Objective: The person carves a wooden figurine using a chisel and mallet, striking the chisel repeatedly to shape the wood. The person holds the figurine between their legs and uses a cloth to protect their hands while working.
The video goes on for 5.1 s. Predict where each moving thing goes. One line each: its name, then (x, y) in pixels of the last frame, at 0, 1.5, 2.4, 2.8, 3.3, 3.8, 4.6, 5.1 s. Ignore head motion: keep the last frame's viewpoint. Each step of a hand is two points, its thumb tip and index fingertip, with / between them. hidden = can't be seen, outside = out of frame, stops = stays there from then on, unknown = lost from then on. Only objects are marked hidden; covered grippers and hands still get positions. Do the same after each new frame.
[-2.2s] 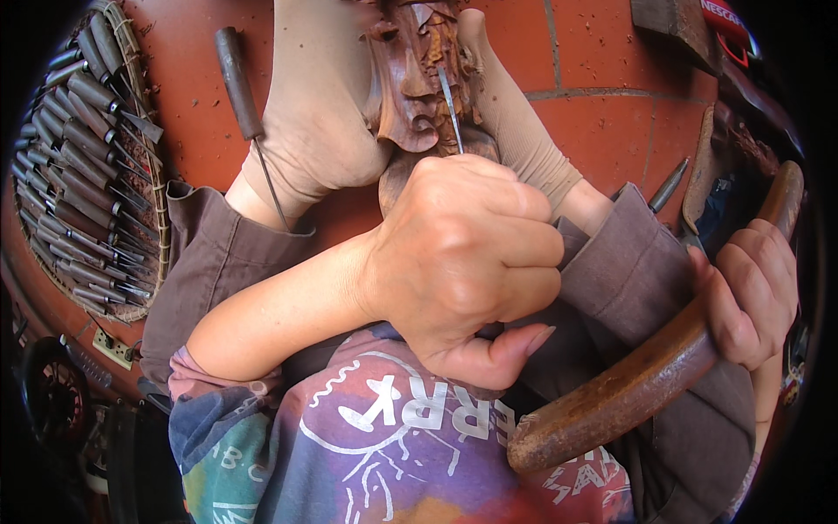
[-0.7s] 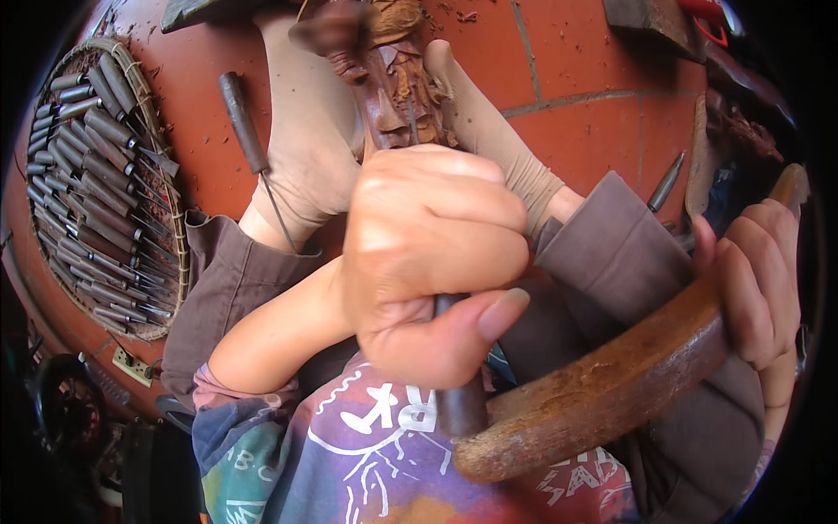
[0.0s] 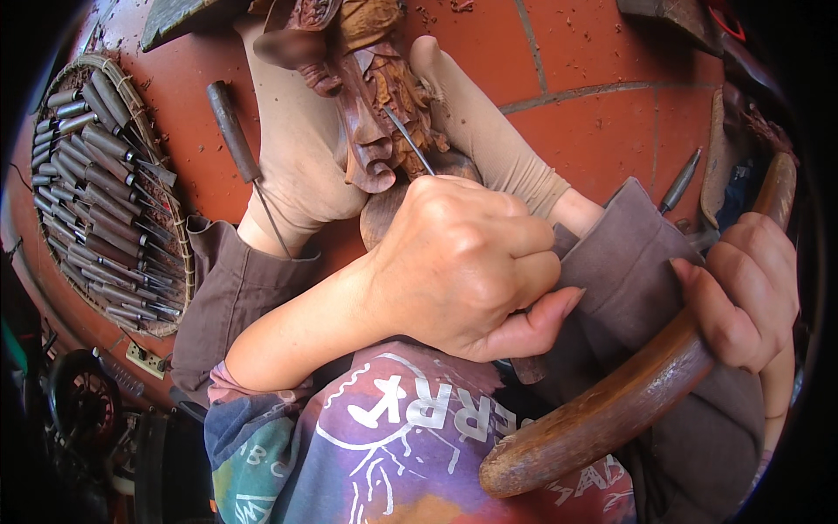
narrow chisel with dark handle: (461, 229) (441, 231) (449, 231) (448, 232) (455, 257) (442, 240) stops
curved wooden mallet stick: (670, 363) (667, 345) (676, 342) (688, 354) (677, 346) (661, 356) (654, 356) (653, 354)
left hand: (553, 291)/(510, 281) (519, 317)/(482, 294) (531, 277)/(509, 273) (525, 279)/(497, 278) (532, 289)/(475, 286) (500, 340)/(460, 308) (498, 320)/(456, 296) (501, 328)/(457, 297)
right hand: (678, 263)/(706, 278) (682, 282)/(697, 258) (696, 240)/(718, 279) (699, 231)/(725, 280) (705, 227)/(736, 256) (687, 245)/(709, 262) (682, 253)/(694, 257) (679, 253)/(692, 255)

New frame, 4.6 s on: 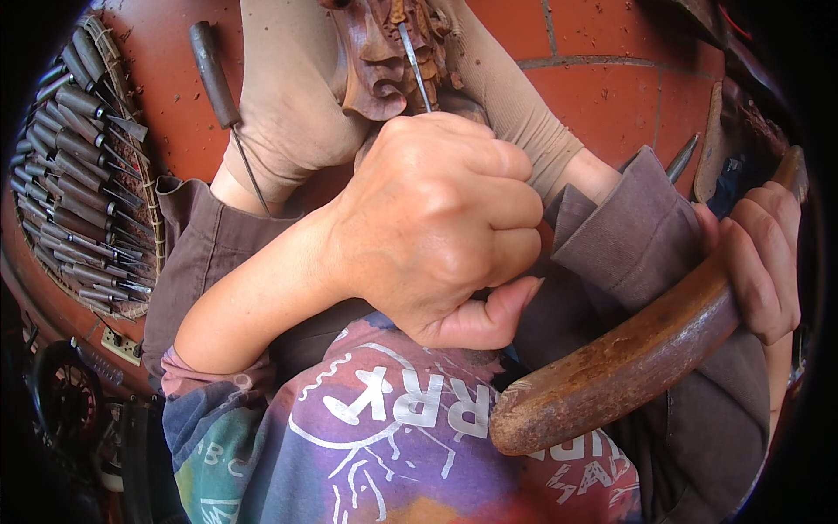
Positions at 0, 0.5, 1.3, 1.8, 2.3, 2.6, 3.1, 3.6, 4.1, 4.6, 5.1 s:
narrow chisel with dark handle: (449, 177) (454, 179) (447, 175) (448, 177) (455, 203) (458, 202) (430, 187) (102, 169) (179, 101) (189, 117) (196, 125)
curved wooden mallet stick: (681, 325) (680, 323) (679, 320) (693, 339) (702, 354) (705, 352) (697, 328) (685, 281) (678, 282) stops
left hand: (520, 281)/(472, 252) (523, 291)/(473, 254) (521, 283)/(471, 250) (514, 264)/(476, 244) (534, 273)/(474, 245) (540, 268)/(475, 244) (537, 348)/(460, 307) (38, 229)/(45, 155) (174, 103)/(148, 74) (215, 104)/(145, 103) (215, 120)/(142, 125)
right hand: (703, 220)/(725, 219) (700, 219)/(724, 216) (699, 216)/(725, 213) (719, 231)/(746, 249) (723, 229)/(768, 275) (740, 221)/(777, 267) (711, 244)/(742, 249) (706, 244)/(711, 227) (701, 252)/(707, 220) stops

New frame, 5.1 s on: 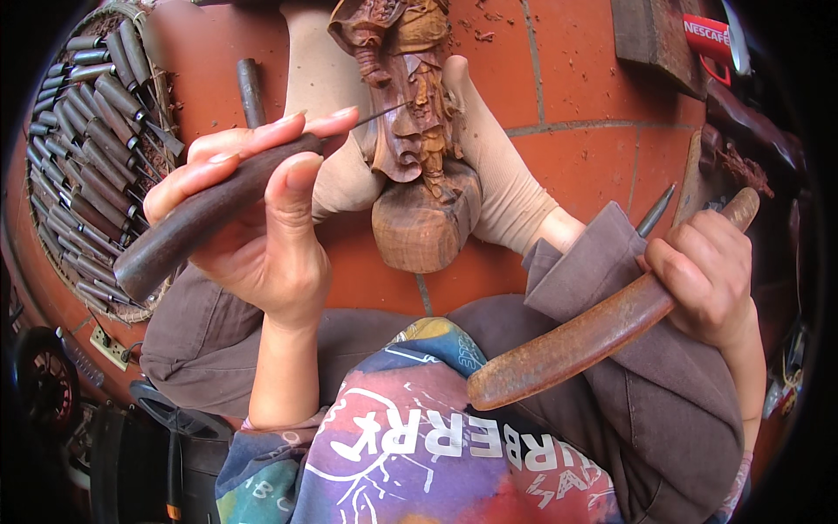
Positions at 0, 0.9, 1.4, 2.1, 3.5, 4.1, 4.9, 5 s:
narrow chisel with dark handle: (268, 164) (268, 101) (274, 106) (267, 202) (258, 130) (294, 124) (517, 262) (519, 329)
curved wooden mallet stick: (635, 308) (525, 16) (160, 23) (145, 22) hidden outside (685, 408) (668, 399)
left hand: (286, 163)/(220, 150) (320, 95)/(259, 67) (338, 93)/(271, 61) (359, 195)/(299, 120) (307, 111)/(250, 95) (378, 115)/(301, 84) (535, 310)/(552, 239) (519, 374)/(545, 340)
right hand: (655, 285)/(660, 255) (709, 234)/(730, 102) (442, 88)/(396, 99) (465, 62)/(381, 99) (468, 59)/(385, 96) (461, 66)/(394, 97) (687, 353)/(714, 325) (676, 346)/(701, 333)

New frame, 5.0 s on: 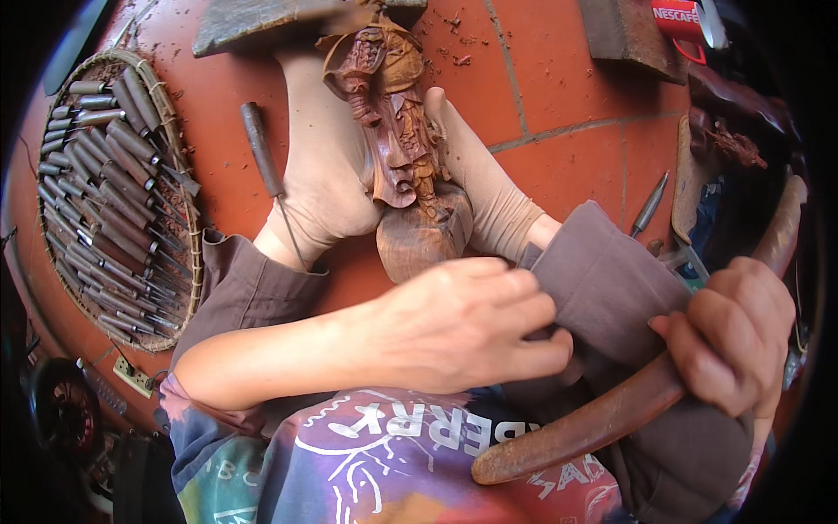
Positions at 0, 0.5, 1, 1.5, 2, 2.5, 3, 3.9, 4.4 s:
narrow chisel with dark handle: (517, 327) (457, 258) (449, 253) (445, 245) (446, 245) (444, 244) (442, 265) (459, 283) (480, 236)
curved wooden mallet stick: (661, 380) (633, 371) (629, 370) (628, 370) (629, 369) (628, 361) (638, 410) (651, 358) (645, 335)
left hand: (522, 369)/(542, 335) (504, 355)/(473, 320) (503, 343)/(470, 310) (502, 330)/(469, 304) (500, 330)/(467, 304) (500, 323)/(469, 300) (496, 325)/(454, 297) (539, 382)/(488, 335) (572, 288)/(520, 278)
right hand: (667, 330)/(683, 313) (657, 320)/(655, 298) (652, 325)/(654, 294) (656, 324)/(656, 291) (657, 320)/(656, 289) (652, 313)/(650, 284) (676, 289)/(693, 310) (668, 298)/(671, 298) (658, 274)/(666, 264)

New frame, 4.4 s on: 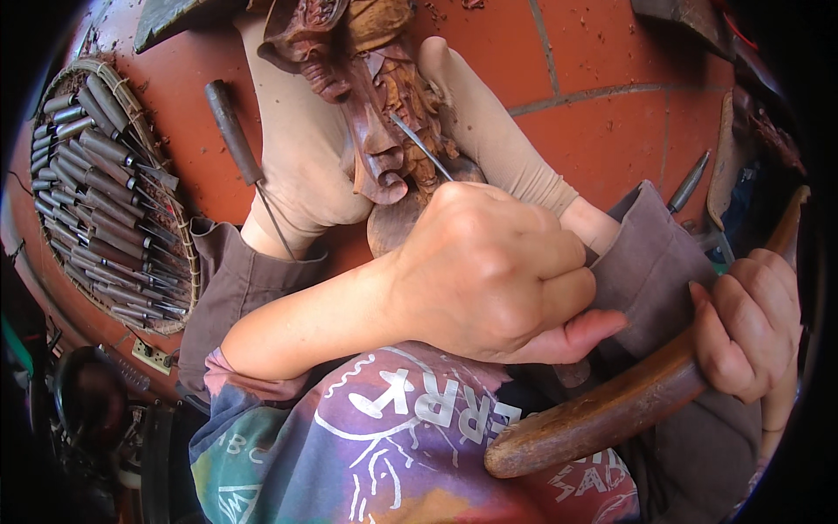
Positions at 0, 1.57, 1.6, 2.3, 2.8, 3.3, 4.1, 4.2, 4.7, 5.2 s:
narrow chisel with dark handle: (491, 236) (485, 242) (486, 242) (483, 247) (496, 242) (564, 253) (562, 151) (559, 150) (619, 161) (612, 197)
curved wooden mallet stick: (668, 376) (666, 378) (666, 378) (693, 360) (721, 372) (717, 378) (756, 345) (756, 346) hidden hidden
left hand: (597, 313)/(536, 294) (589, 309)/(537, 292) (589, 308)/(538, 291) (577, 305)/(515, 289) (582, 293)/(525, 287) (628, 410)/(562, 356) (676, 300)/(609, 217) (673, 298)/(605, 216) (741, 313)/(647, 188) (737, 374)/(636, 249)
right hand: (696, 299)/(710, 305) (698, 310)/(706, 299) (698, 310)/(706, 300) (732, 257)/(749, 290) (747, 246)/(770, 277) (729, 258)/(749, 265) (713, 255)/(737, 239) (714, 255)/(738, 240) (739, 253)/(755, 203) (726, 281)/(752, 206)

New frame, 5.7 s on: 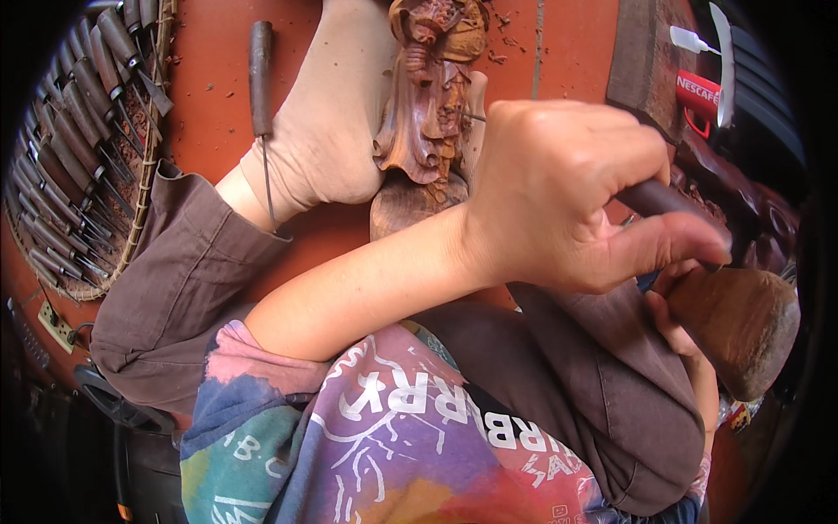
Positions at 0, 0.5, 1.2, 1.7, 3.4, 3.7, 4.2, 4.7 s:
narrow chisel with dark handle: (609, 181) (612, 292) (386, 250) (379, 220) (445, 256) (461, 242) (459, 244) (284, 66)
curved wooden mallet stick: (729, 318) (704, 328) (599, 290) (634, 310) (575, 384) (571, 384) (571, 377) (572, 346)
carved wooden figurine: (428, 98) (428, 98) (424, 82) (422, 74) (450, 115) stops
left hand: (693, 265)/(623, 195) (652, 366)/(648, 300) (419, 241)/(448, 214) (412, 241)/(444, 201) (478, 357)/(461, 317) (504, 351)/(476, 312) (512, 345)/(475, 307) (275, 46)/outside
right hand: (649, 313)/(665, 269) (645, 283)/(665, 271) (629, 273)/(652, 244) (663, 315)/(683, 295) (606, 339)/(610, 340) (608, 341)/(613, 335) (606, 350)/(613, 332) (625, 335)/(628, 290)

